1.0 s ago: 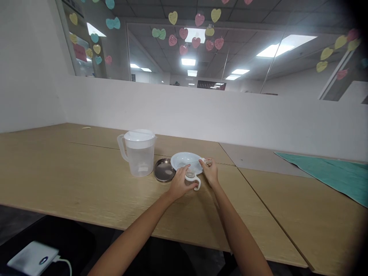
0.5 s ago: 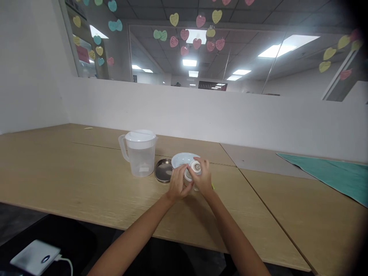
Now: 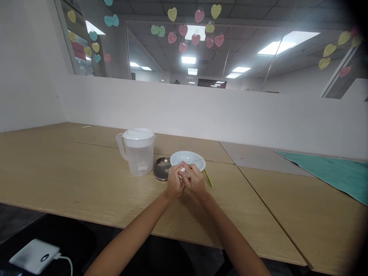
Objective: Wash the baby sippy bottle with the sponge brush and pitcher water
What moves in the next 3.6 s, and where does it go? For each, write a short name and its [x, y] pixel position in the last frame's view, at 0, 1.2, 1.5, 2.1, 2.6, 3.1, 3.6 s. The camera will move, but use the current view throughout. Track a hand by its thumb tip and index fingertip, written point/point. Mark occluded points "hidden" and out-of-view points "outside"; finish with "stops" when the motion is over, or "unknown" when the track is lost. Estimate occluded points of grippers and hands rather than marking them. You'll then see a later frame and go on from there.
white bottle collar ring: [184, 170] [187, 176] [179, 165] [178, 165] hidden hidden hidden
translucent lidded pitcher: [140, 152] [140, 152] [140, 152] [140, 152] [139, 151] [140, 149] [154, 149]
clear silicone nipple: hidden [189, 174] [200, 158] [199, 166] hidden hidden hidden
left hand: [186, 178]/[184, 165] [192, 181]/[188, 166] [183, 170]/[179, 158] [180, 165]/[177, 161] [159, 156]/[135, 150] [151, 159]/[127, 152] [157, 161]/[142, 148]
right hand: [182, 173]/[181, 162] [190, 167]/[184, 173] [205, 156]/[197, 157] [197, 164]/[200, 165] [203, 161]/[196, 168] [204, 160]/[195, 166] [188, 175]/[188, 166]

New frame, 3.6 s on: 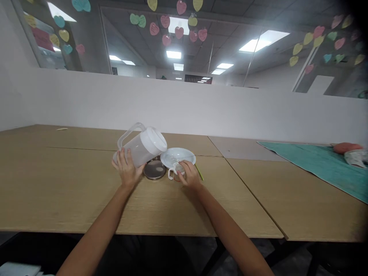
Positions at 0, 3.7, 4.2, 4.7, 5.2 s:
translucent lidded pitcher: [142, 149] [146, 154] stops
left hand: [147, 161]/[129, 149] [145, 168]/[138, 154] [147, 168]/[139, 153] [148, 167]/[140, 153] [148, 166]/[135, 152]

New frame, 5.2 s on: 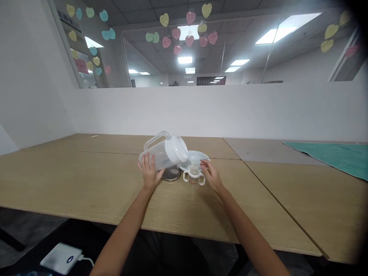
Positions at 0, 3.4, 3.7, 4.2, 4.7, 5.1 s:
translucent lidded pitcher: [164, 154] [147, 150] [148, 154] stops
yellow sponge brush with green handle: hidden [233, 156] [222, 143] [221, 147] [218, 148] [205, 151]
left hand: [166, 167]/[153, 154] [160, 161]/[135, 154] [180, 161]/[184, 157] [193, 170]/[196, 170] [197, 168]/[199, 167] [194, 154]/[195, 153]
right hand: [204, 165]/[202, 160] [224, 168]/[225, 163] [220, 163]/[221, 155] [223, 163]/[223, 157] [222, 162]/[221, 158] [213, 158]/[211, 161]

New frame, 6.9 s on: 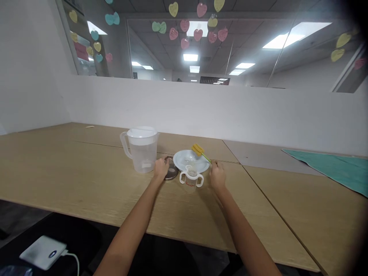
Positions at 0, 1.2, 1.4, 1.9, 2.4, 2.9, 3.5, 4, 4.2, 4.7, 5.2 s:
yellow sponge brush with green handle: [202, 155] [199, 157] [197, 153] [195, 160] [191, 162] [197, 154] [198, 151] [204, 154] [205, 154] [205, 152] [199, 158]
clear bottle cap: hidden [172, 156] [169, 153] [181, 157] [179, 159] [167, 154] [167, 159] [167, 160] [168, 160] [168, 160] hidden
left hand: [169, 158]/[169, 158] [178, 157]/[174, 153] [177, 159]/[173, 148] [177, 162]/[185, 153] [178, 160]/[177, 152] [170, 157]/[161, 146] [173, 163]/[169, 152] [172, 159]/[172, 154] [182, 154]/[185, 153] [190, 161]/[191, 161] [180, 159]/[187, 155]
right hand: [215, 168]/[211, 160] [212, 166]/[208, 160] [212, 164]/[208, 158] [212, 168]/[204, 162] [209, 166]/[203, 162] [213, 164]/[209, 158] [212, 162]/[209, 157] [216, 163]/[214, 159] [217, 163]/[215, 159] [218, 163]/[215, 158] [210, 164]/[208, 162]

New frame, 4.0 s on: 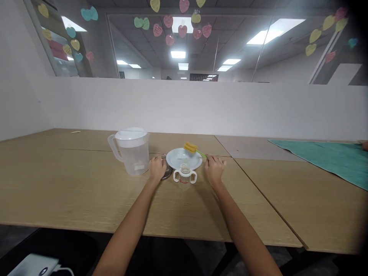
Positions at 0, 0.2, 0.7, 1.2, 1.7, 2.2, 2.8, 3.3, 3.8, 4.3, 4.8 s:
yellow sponge brush with green handle: [196, 152] [197, 152] [197, 150] [192, 156] [194, 153] [192, 150] [191, 154] [192, 159] [193, 161] [187, 164] [187, 162]
clear silicone nipple: hidden hidden hidden [175, 157] [173, 155] [169, 155] [160, 162] hidden hidden hidden hidden
left hand: [164, 160]/[165, 154] [174, 153]/[178, 152] [183, 160]/[184, 159] [173, 159]/[180, 155] [173, 155]/[176, 150] [169, 153]/[169, 149] [165, 164]/[166, 162] [163, 166]/[162, 160] [162, 164]/[163, 158] [168, 166]/[169, 161] [171, 167]/[173, 161]
right hand: [209, 160]/[206, 156] [209, 159]/[207, 155] [210, 159]/[207, 155] [202, 161]/[201, 159] [202, 163]/[200, 159] [204, 161]/[202, 157] [203, 162]/[202, 159] [205, 162]/[203, 161] [204, 163]/[202, 164] [200, 165]/[199, 169] [201, 164]/[198, 167]

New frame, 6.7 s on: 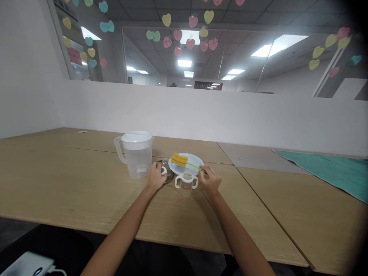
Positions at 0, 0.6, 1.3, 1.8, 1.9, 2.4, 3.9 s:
clear sippy bottle with white handles: [186, 183] [187, 183] [188, 182] [188, 185] [186, 183] [168, 167] [189, 184]
yellow sponge brush with green handle: [187, 163] [196, 157] [197, 155] [201, 156] [203, 156] [192, 166] [203, 171]
left hand: [165, 173]/[164, 166] [184, 181]/[185, 170] [193, 191]/[190, 174] [192, 196]/[189, 183] [190, 192]/[186, 180] [173, 169]/[168, 158] [192, 193]/[188, 178]
right hand: [204, 170]/[200, 168] [210, 167]/[206, 164] [212, 167]/[207, 163] [212, 165]/[211, 166] [211, 162]/[210, 168] [203, 165]/[208, 170] [204, 174]/[206, 178]

